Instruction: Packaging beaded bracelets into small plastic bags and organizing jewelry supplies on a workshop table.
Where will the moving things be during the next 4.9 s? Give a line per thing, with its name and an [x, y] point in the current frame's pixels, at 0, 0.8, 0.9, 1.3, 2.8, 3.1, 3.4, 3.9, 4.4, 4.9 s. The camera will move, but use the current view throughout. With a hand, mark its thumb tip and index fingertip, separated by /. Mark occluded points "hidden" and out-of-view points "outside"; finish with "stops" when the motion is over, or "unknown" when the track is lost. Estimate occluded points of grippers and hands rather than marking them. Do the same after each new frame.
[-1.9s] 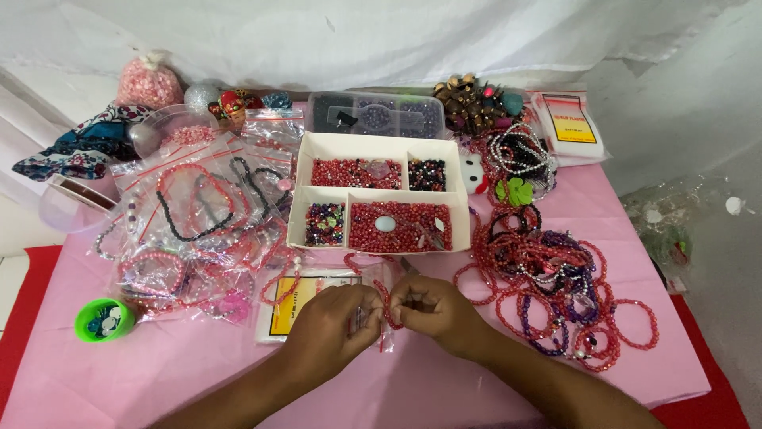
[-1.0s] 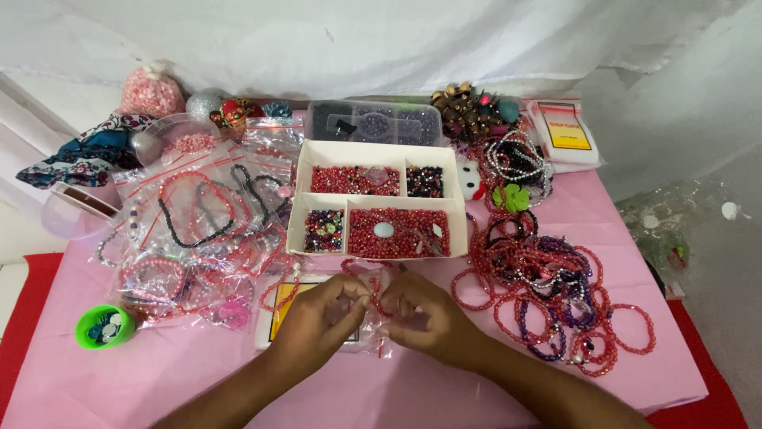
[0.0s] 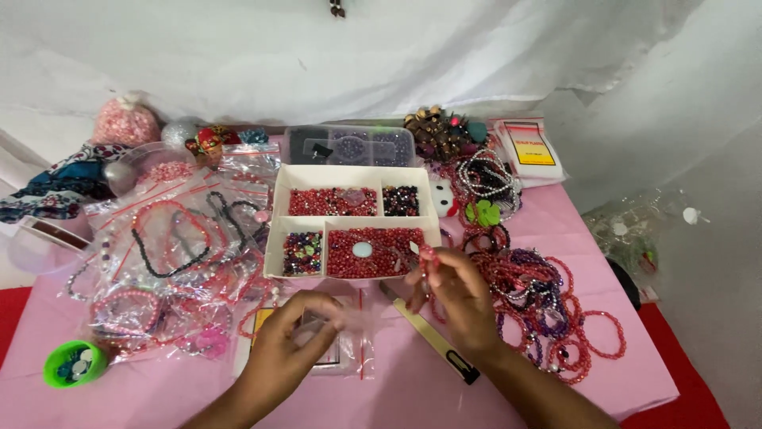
red beaded bracelet: [429, 280] [375, 324] [373, 325] [363, 328] [347, 319] [344, 324] [335, 354] [324, 347] [332, 374] [335, 381]
small clear zip bag: [337, 310] [341, 329] [341, 331] [339, 347] [335, 328] [338, 333] [341, 357] [332, 343] [340, 358] [345, 360]
left hand: [338, 324]/[337, 317] [352, 332]/[355, 329] [355, 336]/[359, 334] [358, 340]/[359, 343] [337, 310]/[344, 306] [343, 316]/[352, 314] [356, 338]/[364, 334] [339, 319]/[346, 312] [351, 328]/[362, 320] [347, 324]/[365, 323]
right hand: [434, 276]/[422, 258] [387, 324]/[372, 318] [384, 326]/[369, 321] [378, 326]/[369, 320] [376, 319]/[368, 303] [384, 303]/[378, 296] [372, 326]/[366, 322] [385, 312]/[382, 304] [380, 311]/[372, 303] [395, 291]/[388, 286]

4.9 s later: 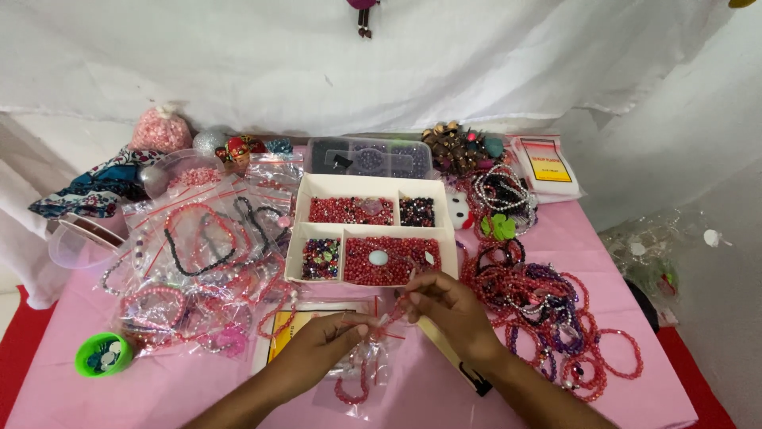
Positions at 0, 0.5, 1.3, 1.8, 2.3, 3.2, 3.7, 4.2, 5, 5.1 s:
red beaded bracelet: [351, 384] [346, 393] [361, 388] [337, 392] [382, 399] [366, 389] [356, 376] [365, 352] [293, 310] [284, 304]
small clear zip bag: [362, 363] [356, 369] [361, 360] [339, 368] [376, 379] [364, 367] [354, 348] [347, 341] [150, 261] [144, 274]
left hand: [365, 328]/[382, 328] [369, 331]/[387, 321] [359, 319]/[376, 306] [358, 318]/[365, 315] [363, 338]/[354, 345] [349, 321]/[339, 327] [339, 304]/[329, 310] [352, 312]/[349, 284] [234, 237]/[219, 202] [237, 236]/[209, 196]
right hand: [412, 298]/[405, 293] [393, 324]/[397, 314] [392, 334]/[396, 331] [382, 344]/[374, 349] [393, 335]/[384, 325] [392, 326]/[403, 332] [397, 314]/[398, 314] [411, 308]/[397, 306] [406, 310]/[400, 306] [403, 314]/[396, 311]

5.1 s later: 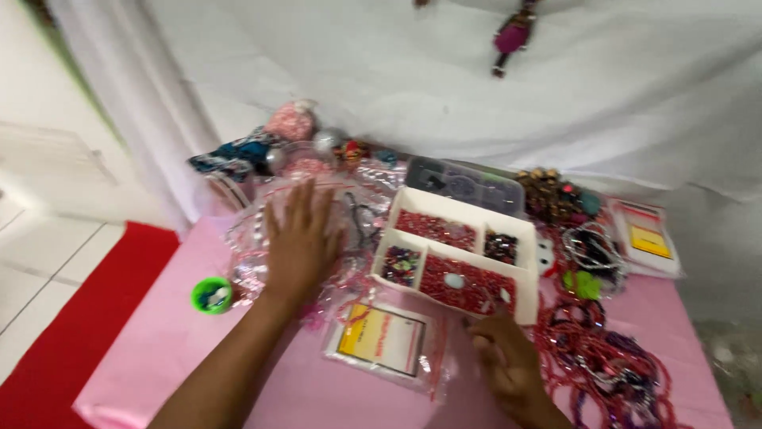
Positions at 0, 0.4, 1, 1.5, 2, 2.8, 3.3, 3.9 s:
red beaded bracelet: [372, 298] [345, 269] stops
small clear zip bag: [298, 238] [358, 255] stops
small clear zip bag: hidden hidden hidden [445, 345] [443, 361] [450, 332] [442, 334] [445, 358]
pack of zip bags with yellow label: [385, 341] [390, 348] [402, 344] [400, 337] [403, 347] stops
left hand: [345, 227]/[331, 187] [430, 411]/[457, 344] [434, 396]/[454, 322] [432, 385]/[451, 314] [438, 403]/[459, 332] [417, 318]/[428, 317] [449, 382]/[434, 370] [436, 344]/[422, 354]
right hand: [481, 341]/[469, 337] [465, 345]/[461, 349] [457, 360]/[438, 346] [471, 353]/[455, 335] [459, 361]/[452, 356] [485, 329]/[477, 332] [463, 360]/[475, 369] [478, 364]/[478, 377]

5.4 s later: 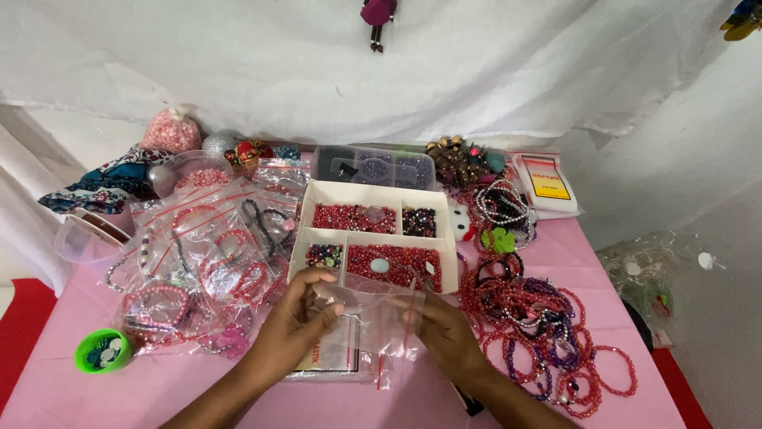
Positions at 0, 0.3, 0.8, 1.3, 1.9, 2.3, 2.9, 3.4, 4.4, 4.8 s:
red beaded bracelet: [248, 280] [248, 280] [248, 280] hidden hidden hidden hidden [216, 390] hidden hidden
small clear zip bag: [236, 262] [236, 262] [236, 262] [236, 262] hidden hidden hidden [191, 399] [203, 241] [235, 227]
small clear zip bag: [375, 316] [371, 311] [364, 355] [374, 339] [369, 333] [376, 336] [369, 344] stops
bunch of mixed beaded bracelets: [538, 310] [538, 310] [538, 310] [542, 317] [583, 280] [582, 301] [545, 325] stops
left hand: [341, 311]/[336, 281] [333, 300]/[327, 275] [365, 347]/[373, 308] [353, 339]/[350, 332] [349, 335]/[342, 333] [358, 333]/[358, 327] [340, 318]/[346, 288] [233, 421]/[247, 387] [261, 274]/[248, 215] [373, 349]/[393, 317]
right hand: [404, 315]/[390, 298] [384, 347]/[384, 289] [376, 388]/[364, 331] [507, 315]/[517, 254] [580, 272]/[569, 261] [577, 295]/[569, 273] [571, 307]/[566, 288] [598, 288]/[592, 279] [581, 292]/[576, 291] [564, 294]/[559, 291]

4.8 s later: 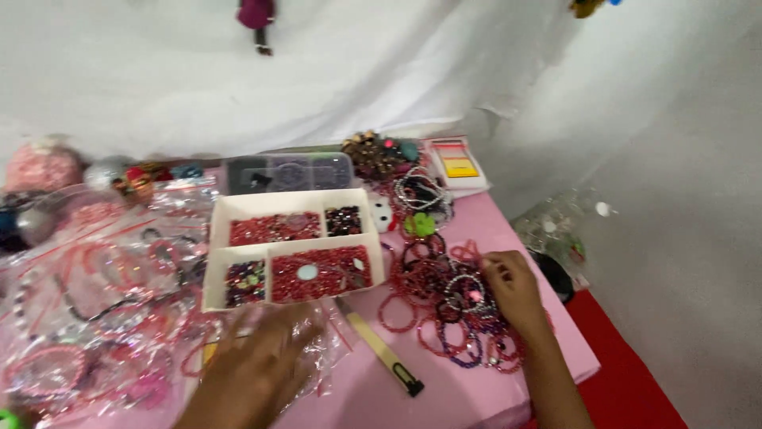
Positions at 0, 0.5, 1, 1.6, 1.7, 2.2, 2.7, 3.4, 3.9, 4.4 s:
small clear zip bag: [316, 352] [329, 333] [291, 364] stops
red beaded bracelet: hidden [525, 249] [384, 334] [331, 331] [333, 332] [329, 331] [317, 350] [316, 347] [318, 351] [317, 357]
left hand: [309, 356]/[323, 320] [332, 368]/[340, 349] [329, 371]/[333, 324] [298, 337]/[306, 327] [299, 337]/[307, 327] [306, 344]/[311, 327] [325, 355]/[322, 347] [317, 348]/[318, 349] [322, 354]/[320, 349] [330, 360]/[326, 347]
right hand: [486, 262]/[481, 260] [521, 235]/[519, 237] [397, 293]/[392, 293] [367, 302]/[347, 293] [362, 318]/[346, 296] [353, 334]/[342, 311] [338, 354]/[336, 339] [333, 353]/[327, 337] [333, 351]/[333, 343] [333, 354]/[337, 346]

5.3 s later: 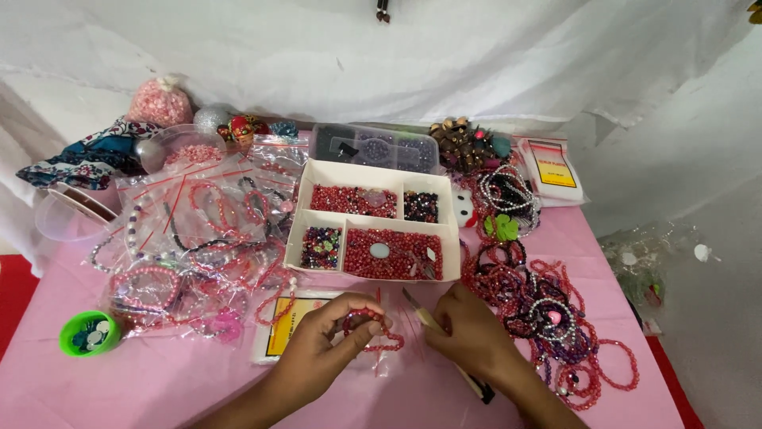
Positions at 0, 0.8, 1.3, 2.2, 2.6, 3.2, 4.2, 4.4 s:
cream and black craft knife: [446, 346] [432, 328] [427, 321] [425, 326] [425, 327] [427, 323] [436, 325] [436, 328]
right hand: [428, 329]/[443, 334] [396, 322]/[394, 315] [395, 329]/[393, 326] [395, 327]/[395, 329] [392, 332]/[392, 322] [393, 331]/[391, 323] [397, 331]/[398, 330] [394, 335]/[397, 336]

